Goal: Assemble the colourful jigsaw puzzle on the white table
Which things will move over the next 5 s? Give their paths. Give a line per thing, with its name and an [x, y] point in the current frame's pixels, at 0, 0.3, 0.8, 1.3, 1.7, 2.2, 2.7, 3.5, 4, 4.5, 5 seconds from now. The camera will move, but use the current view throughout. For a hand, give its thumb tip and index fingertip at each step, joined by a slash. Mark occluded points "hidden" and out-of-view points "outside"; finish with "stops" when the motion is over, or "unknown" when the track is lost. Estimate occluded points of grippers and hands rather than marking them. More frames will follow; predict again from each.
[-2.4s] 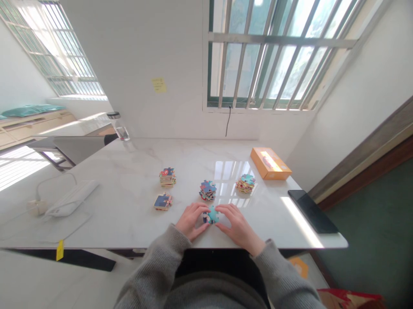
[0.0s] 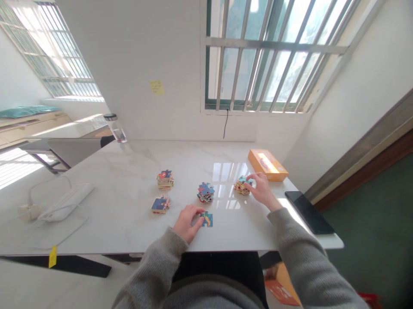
teal puzzle piece with yellow stripe: [207, 220] [207, 220] [208, 221] [209, 217] [209, 215] [206, 219] [166, 180] [165, 174] stops
left hand: [202, 218]/[205, 213] [200, 224]/[206, 214] [202, 228]/[206, 217] [202, 223]/[205, 216] [204, 224]/[207, 215] [200, 227]/[204, 220] [162, 191]/[164, 183] [161, 179]/[164, 172] [202, 193]/[203, 187] stops
right hand: [246, 183]/[247, 181] [246, 184]/[246, 181] [214, 217]/[208, 211] [214, 217]/[207, 211] [212, 212]/[215, 215] [211, 214]/[212, 216] [214, 216]/[210, 208] [214, 216]/[210, 209] [214, 217]/[209, 210] [214, 216]/[209, 207] [214, 193]/[210, 190]

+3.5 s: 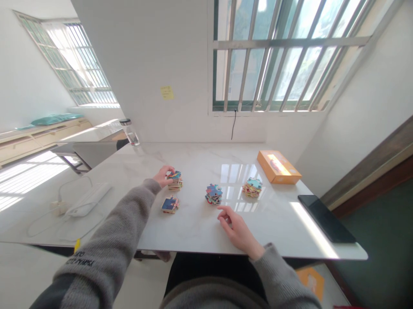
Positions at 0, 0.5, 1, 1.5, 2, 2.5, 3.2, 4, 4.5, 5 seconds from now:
blue puzzle piece with red marks: [214, 190] [214, 190] [213, 189] [213, 189] [213, 190] [212, 190] [211, 191] [253, 183] stops
left hand: [171, 180]/[174, 173] [210, 194]/[211, 188] [209, 197]/[212, 192] [208, 196]/[210, 191] [210, 195]/[206, 186] [209, 189]/[206, 183] [209, 190]/[207, 186] [209, 196]/[211, 190] stops
right hand: [222, 218]/[218, 211] [222, 219]/[217, 212] [222, 218]/[217, 209] [222, 195]/[218, 192] [215, 198]/[216, 187] [213, 203]/[211, 192] [214, 204]/[210, 201] [254, 184]/[255, 182] [239, 190]/[235, 187] [222, 190]/[219, 182]

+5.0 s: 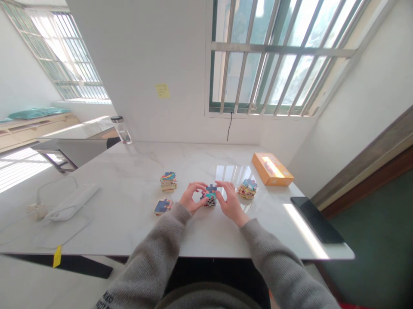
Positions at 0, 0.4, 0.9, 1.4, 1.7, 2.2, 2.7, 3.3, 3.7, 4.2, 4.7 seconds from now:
teal and navy puzzle piece: [211, 190] [214, 192] [215, 194] [239, 183] [248, 183] [248, 183] [248, 183] [248, 183] [248, 183] [248, 183] hidden
teal and pink puzzle piece: hidden hidden hidden [210, 191] [210, 191] [210, 191] [212, 193] [216, 194] [216, 194] [217, 193] [252, 182]
left hand: [207, 198]/[205, 192] [207, 195]/[208, 195] [210, 201]/[211, 195] [202, 193]/[204, 188] [202, 193]/[204, 189] [205, 197]/[207, 193] [209, 201]/[210, 198] [214, 205]/[212, 195] [212, 204]/[214, 192] [208, 202]/[210, 187] [203, 195]/[206, 189]
right hand: [218, 192]/[215, 183] [218, 193]/[214, 185] [219, 194]/[215, 189] [239, 187]/[240, 182] [253, 185]/[253, 182] [243, 191]/[239, 184] [218, 193]/[216, 183] [221, 192]/[221, 183] [219, 194]/[217, 185] [220, 198]/[220, 186] [257, 183]/[259, 177]

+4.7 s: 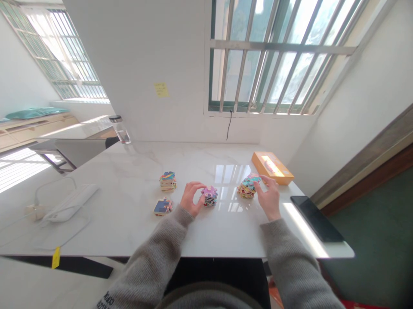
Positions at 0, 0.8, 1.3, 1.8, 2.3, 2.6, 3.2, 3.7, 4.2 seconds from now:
teal and pink puzzle piece: [252, 181] [246, 183] [244, 184] [248, 183] stops
left hand: [202, 195]/[206, 189] [202, 195]/[206, 189] [203, 195]/[206, 190] [206, 198]/[207, 190] [205, 196]/[207, 190] [207, 195]/[208, 189] [211, 201]/[213, 196] [211, 202]/[211, 196] [212, 203]/[212, 193]
right hand: [257, 182]/[259, 177] [243, 189]/[241, 178] [243, 197]/[239, 187] [219, 190]/[214, 182] [213, 197]/[211, 188] [213, 197]/[213, 184] [217, 194]/[213, 187] [219, 190]/[221, 190] [217, 192]/[217, 186]

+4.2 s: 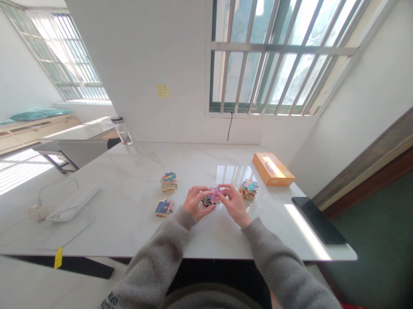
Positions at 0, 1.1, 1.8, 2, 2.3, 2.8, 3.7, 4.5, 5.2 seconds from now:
pink puzzle piece: [216, 194] [249, 185] stops
purple and magenta puzzle piece: hidden [210, 192] [210, 192] [210, 192] [210, 193] [209, 192] [169, 177] stops
left hand: [213, 204]/[213, 194] [204, 195]/[206, 190] [205, 198]/[207, 191] [204, 197]/[207, 193] [207, 199]/[210, 193] [201, 199]/[204, 196] [164, 182]/[166, 177] [205, 198]/[209, 193] [206, 207]/[208, 200]
right hand: [217, 193]/[218, 187] [250, 186]/[252, 184] [216, 200]/[211, 194] [215, 197]/[212, 193] [216, 198]/[214, 193] [226, 197]/[225, 186] [222, 199]/[219, 190] [220, 202]/[214, 195] [216, 204]/[215, 191]

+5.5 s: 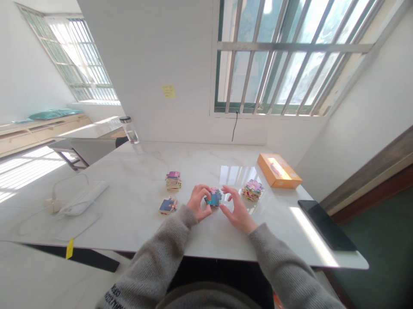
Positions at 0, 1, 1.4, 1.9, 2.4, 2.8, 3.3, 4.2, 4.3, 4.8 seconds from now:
teal and blue puzzle piece: [214, 198] [174, 174] [175, 175] [175, 175] [175, 175] [175, 175] hidden hidden hidden hidden
pink and purple puzzle piece: hidden [213, 193] [213, 193] [214, 194] [216, 194] [218, 198] [191, 179] [173, 175] stops
left hand: [206, 207]/[208, 202] [169, 179]/[170, 174] [178, 177]/[180, 173] [210, 198]/[213, 195] [212, 200]/[211, 198] [212, 205]/[213, 200] [185, 186]/[187, 182] [192, 187]/[195, 182] [204, 195]/[207, 190] [209, 202]/[212, 196]

